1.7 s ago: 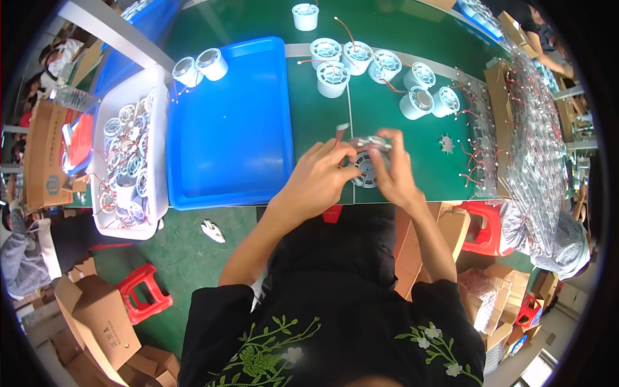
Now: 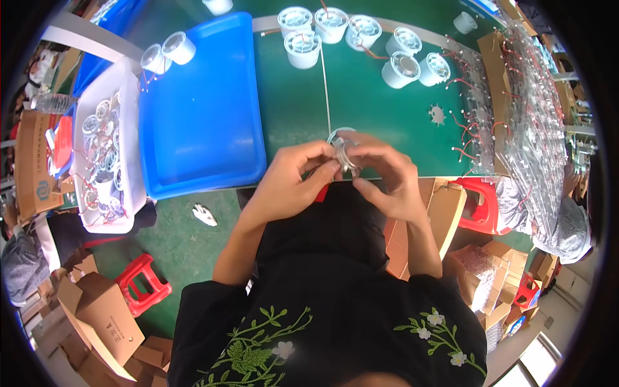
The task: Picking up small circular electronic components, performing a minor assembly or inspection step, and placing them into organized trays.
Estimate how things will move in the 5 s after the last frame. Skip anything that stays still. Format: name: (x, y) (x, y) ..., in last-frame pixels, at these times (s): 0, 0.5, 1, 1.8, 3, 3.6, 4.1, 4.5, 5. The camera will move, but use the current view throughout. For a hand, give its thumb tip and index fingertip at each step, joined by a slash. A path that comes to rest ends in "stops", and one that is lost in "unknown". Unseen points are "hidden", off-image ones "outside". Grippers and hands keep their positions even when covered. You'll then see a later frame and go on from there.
white cylindrical plastic housing: (340, 138) (340, 138) (340, 138) (340, 138) (340, 138) (344, 150) stops
round metal disc with wire: (345, 158) (354, 149) (343, 152) (349, 153) (356, 151) (351, 153) stops
left hand: (337, 170)/(342, 169) (327, 160)/(324, 159) (316, 164)/(316, 162) (321, 165)/(320, 163) (324, 160)/(327, 154) (334, 173)/(332, 140) (337, 174)/(331, 137) (355, 160)/(343, 131) (358, 156)/(347, 135)
right hand: (352, 181)/(349, 157) (354, 164)/(348, 138) (345, 165)/(342, 144) (348, 166)/(345, 144) (357, 163)/(353, 141) (351, 166)/(351, 142) (355, 155)/(353, 132) (351, 148)/(347, 140) (350, 145)/(354, 144)

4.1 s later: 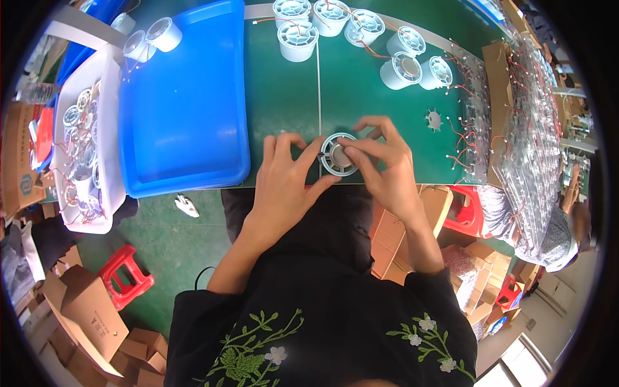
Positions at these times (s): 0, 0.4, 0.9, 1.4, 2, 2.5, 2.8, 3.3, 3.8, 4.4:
white cylindrical plastic housing: (339, 155) (340, 154) (340, 152) (342, 151) (343, 153) (314, 153) (141, 77) (140, 64) stops
round metal disc with wire: (341, 155) (340, 155) (339, 153) (342, 148) (343, 151) (312, 150) (117, 90) (132, 62) stops
white cylindrical plastic housing: (123, 23) (123, 23) (123, 23) (123, 23) (123, 23) (123, 23) (123, 23) (123, 23) (130, 26) (118, 6)
left hand: (327, 173)/(324, 134) (348, 160)/(337, 128) (351, 156)/(340, 131) (354, 149)/(347, 126) (353, 159)/(349, 130) (321, 162)/(313, 120) (168, 75)/(141, 51) (149, 75)/(134, 45) (126, 30)/(131, 20) (121, 12)/(108, 5)
right hand: (348, 155)/(348, 130) (344, 147)/(340, 137) (343, 144)/(347, 142) (345, 140)/(350, 139) (349, 151)/(358, 146) (345, 139)/(343, 134) (343, 116)/(340, 112) (346, 121)/(343, 118) (349, 119)/(345, 117) (340, 118)/(336, 112)

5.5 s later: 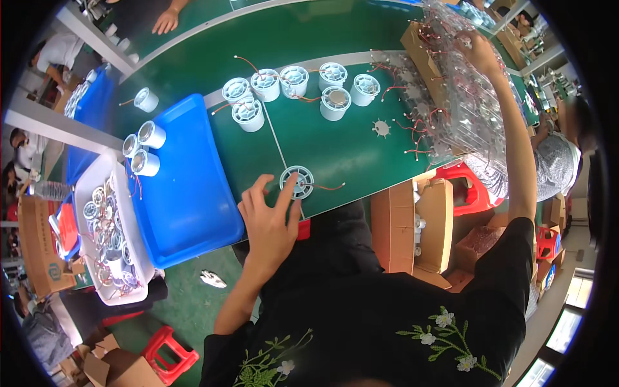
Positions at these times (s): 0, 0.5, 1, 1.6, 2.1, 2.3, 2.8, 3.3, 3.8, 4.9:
white cylindrical plastic housing: (297, 182) (285, 186) (288, 185) stops
round metal disc with wire: hidden hidden hidden (465, 108) (328, 178) (317, 207) (298, 182) (296, 182) (298, 178) (294, 181)
left hand: (289, 206)/(293, 181) (287, 202)/(295, 189) (292, 204)/(270, 177) (291, 202)/(274, 189) (267, 197)/(264, 189) (282, 203)/(281, 186) (288, 193)/(293, 190) (276, 194)/(278, 188) (276, 199)/(277, 189) (273, 198)/(267, 185)
right hand: (453, 41)/(453, 26) (458, 41)/(454, 31) (471, 36)/(473, 31) (467, 91)/(448, 93) (338, 163)/(320, 163) (327, 181)/(304, 177) (300, 188)/(289, 162) (303, 192)/(288, 171) stops

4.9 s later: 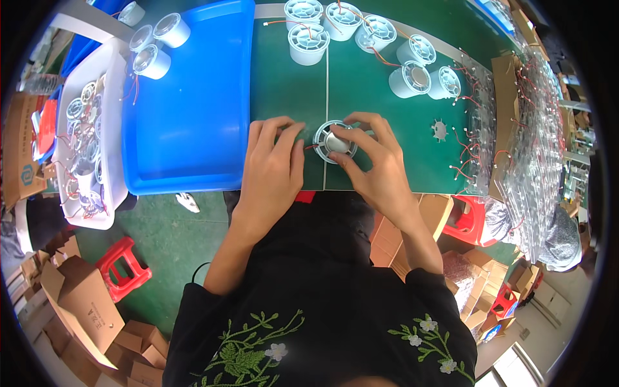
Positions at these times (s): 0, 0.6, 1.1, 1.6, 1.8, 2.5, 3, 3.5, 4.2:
white cylindrical plastic housing: (335, 142) (333, 143) (334, 142) (333, 142) (333, 142) (332, 142) (334, 141) (332, 144) (154, 98)
round metal disc with wire: (338, 142) (336, 143) (334, 141) (334, 142) (334, 141) (335, 141) (335, 141) (333, 144) (147, 96)
left hand: (302, 149)/(302, 132) (327, 164)/(327, 124) (342, 159)/(327, 116) (338, 168)/(331, 122) (337, 168)/(331, 122) (338, 167)/(331, 122) (343, 167)/(332, 122) (342, 154)/(334, 125) (162, 107)/(141, 82)
right hand: (336, 159)/(335, 130) (340, 153)/(334, 129) (337, 142)/(333, 124) (336, 158)/(335, 131) (335, 158)/(336, 129) (336, 157)/(334, 128) (338, 139)/(339, 108) (334, 142)/(331, 124) (360, 131)/(351, 117)

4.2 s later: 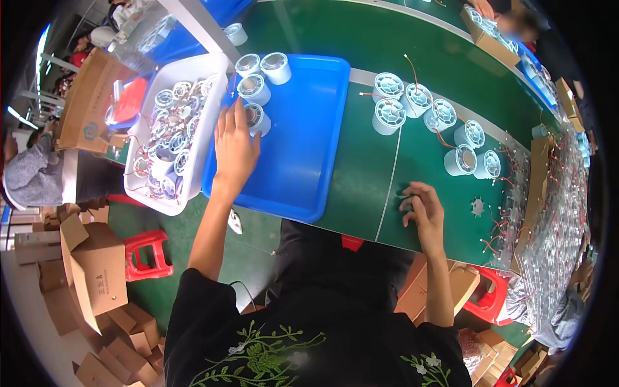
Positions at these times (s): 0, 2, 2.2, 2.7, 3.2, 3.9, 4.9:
white cylindrical plastic housing: (235, 35) (376, 207) (377, 207) (388, 222) stops
round metal disc with wire: hidden hidden hidden (441, 240) (430, 244) (413, 250) (395, 221)
left hand: (257, 129)/(245, 101) (361, 207)/(364, 195) (369, 210)/(363, 201) (381, 210)/(384, 202) (360, 199)/(359, 196) (390, 249)/(400, 231) (370, 210)/(375, 207)
right hand: (414, 196)/(409, 183) (582, 174)/(588, 174) unknown

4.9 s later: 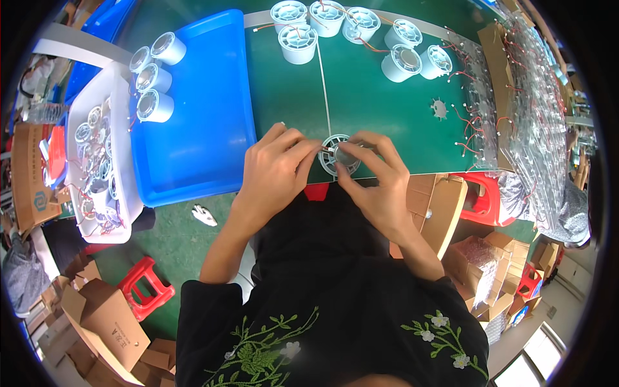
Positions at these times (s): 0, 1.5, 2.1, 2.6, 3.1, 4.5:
white cylindrical plastic housing: (339, 155) (339, 155) (336, 151) (190, 127) (141, 144) (141, 144)
round metal disc with wire: (347, 153) (336, 150) (333, 144) (186, 127) (132, 144) (132, 144)
white cylindrical plastic housing: (457, 8) (457, 8) (457, 8) (457, 8) (457, 8) (345, 106)
left hand: (314, 151)/(318, 145) (306, 162)/(310, 150) (349, 170)/(335, 128) (214, 139)/(179, 107) (187, 93)/(182, 69) (322, 127)/(333, 72)
right hand: (343, 168)/(342, 146) (344, 163)/(339, 144) (340, 153)/(333, 137) (381, 129)/(359, 116) (375, 131)/(358, 121) (564, 119)/(566, 110)

